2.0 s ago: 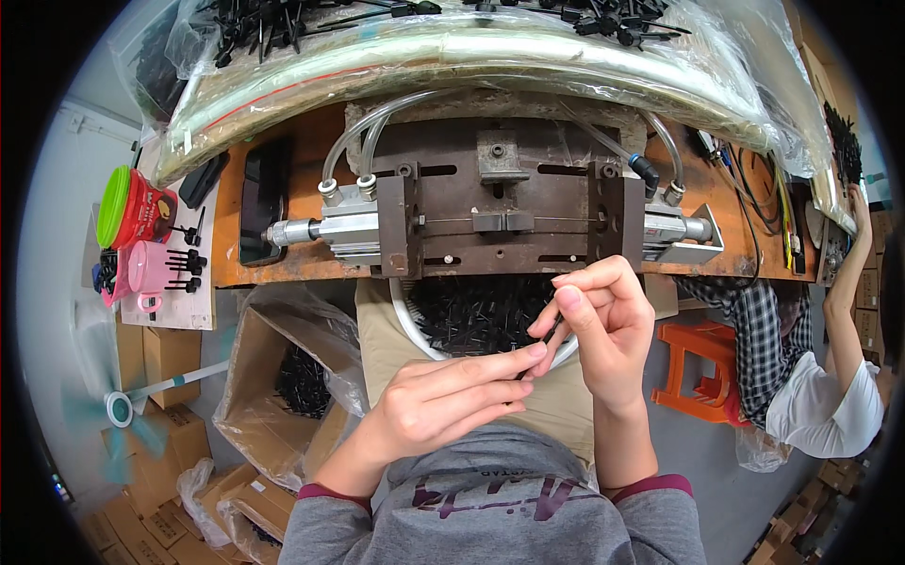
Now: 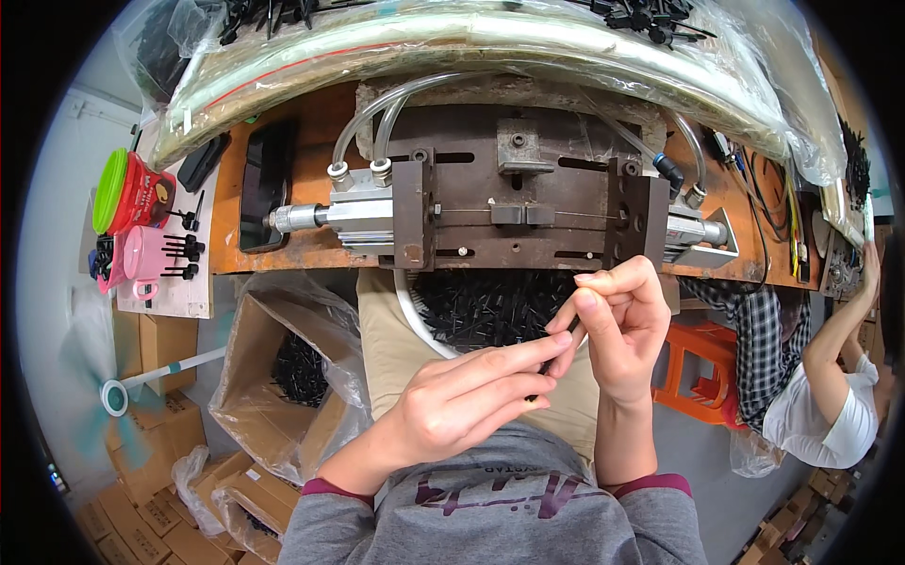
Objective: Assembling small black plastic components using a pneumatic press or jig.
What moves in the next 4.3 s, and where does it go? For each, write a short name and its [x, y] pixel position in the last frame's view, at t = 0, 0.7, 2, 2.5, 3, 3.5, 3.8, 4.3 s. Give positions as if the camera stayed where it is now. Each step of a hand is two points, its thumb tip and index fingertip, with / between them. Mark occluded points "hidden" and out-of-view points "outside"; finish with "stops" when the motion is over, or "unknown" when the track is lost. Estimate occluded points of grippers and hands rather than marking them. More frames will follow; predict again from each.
left hand: [541, 404]/[546, 378] [537, 400]/[539, 373] [521, 399]/[536, 367] [526, 422]/[533, 399] [517, 413]/[526, 388] [526, 417]/[535, 392] [522, 413]/[533, 391] [530, 424]/[534, 392]
right hand: [582, 295]/[583, 282] [571, 290]/[572, 275] [577, 285]/[552, 285] [599, 311]/[572, 309] [617, 294]/[581, 296] [597, 294]/[566, 304] [599, 303]/[569, 307] [591, 311]/[568, 312]

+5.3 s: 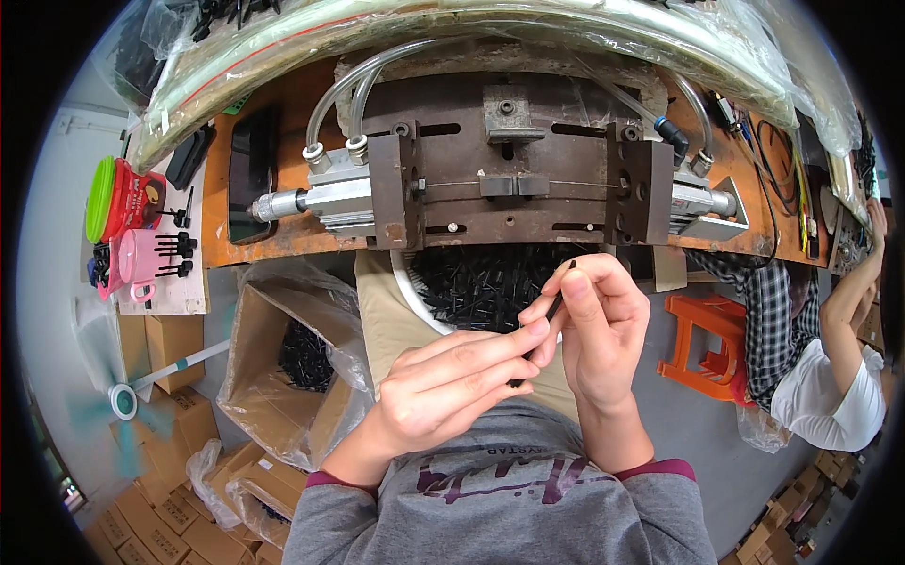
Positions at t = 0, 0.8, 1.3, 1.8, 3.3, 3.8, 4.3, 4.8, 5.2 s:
thin black plastic stem part: [546, 322] [542, 344] [544, 357] [555, 353] stops
left hand: [527, 392]/[526, 360] [527, 410]/[528, 372] [529, 423]/[533, 386] [526, 427]/[533, 396] [528, 422]/[535, 396] [530, 420]/[530, 390] [535, 424]/[532, 394] stops
right hand: [575, 277]/[550, 282] [571, 287]/[551, 285] [574, 294]/[545, 303] [597, 283]/[577, 292] [588, 296]/[573, 297] [591, 285]/[561, 304] [583, 300]/[568, 308] stops

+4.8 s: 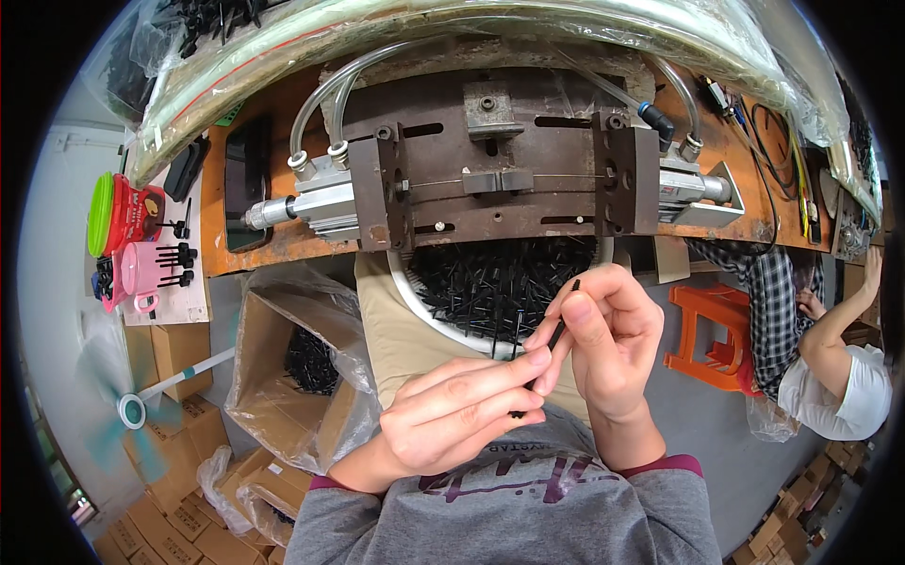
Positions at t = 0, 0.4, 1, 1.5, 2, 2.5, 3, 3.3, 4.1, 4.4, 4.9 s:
thin black plastic stem part: [550, 346] [548, 345] [548, 344] [540, 348] [539, 347] [535, 353] [532, 354] [529, 338] [498, 178] [495, 180] [484, 171]
left hand: [534, 421]/[529, 391] [534, 419]/[529, 389] [528, 415]/[529, 387] [523, 424]/[518, 391] [522, 414]/[525, 378] [523, 430]/[516, 398] [521, 427]/[514, 397] [513, 404]/[519, 377] [514, 261]/[507, 239] [507, 258]/[501, 239] [492, 248]/[489, 228]
right hand: [572, 302]/[560, 306] [570, 301]/[559, 308] [570, 305]/[558, 309] [583, 285]/[535, 278] [570, 293]/[545, 285] [553, 310]/[545, 311] [546, 315]/[539, 316] [536, 328]/[525, 326] [527, 339]/[519, 325] [464, 504]/[429, 502] outside

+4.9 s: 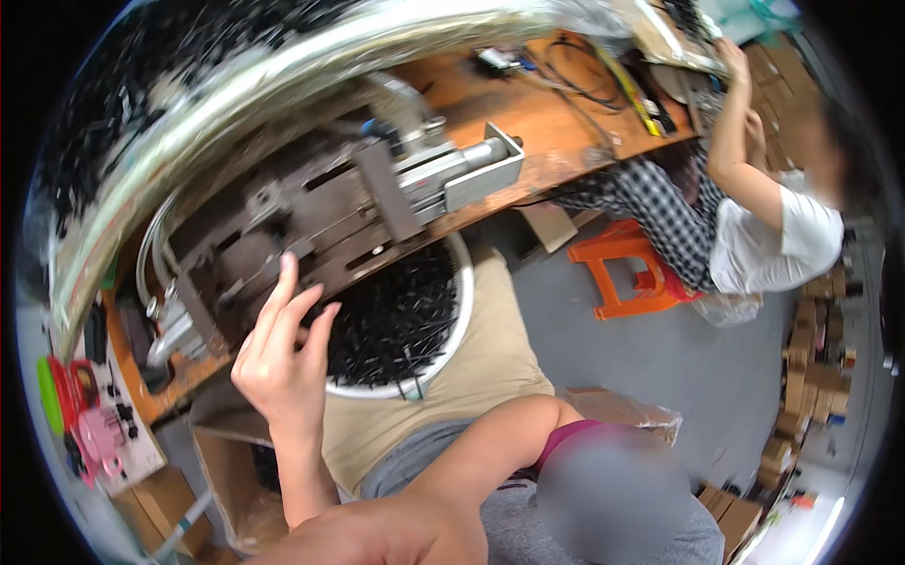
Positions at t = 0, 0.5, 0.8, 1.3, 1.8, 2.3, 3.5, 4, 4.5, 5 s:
left hand: [322, 309]/[308, 295] [383, 388]/[372, 369] [365, 379]/[352, 348] [273, 355]/[253, 346] [288, 349]/[266, 336] [292, 363]/[269, 348] outside outside outside outside
right hand: outside outside [420, 523]/[422, 497] [387, 419]/[389, 405] [396, 412]/[394, 400] [391, 406]/[391, 397] [370, 405]/[364, 398] [378, 414]/[373, 410] stops

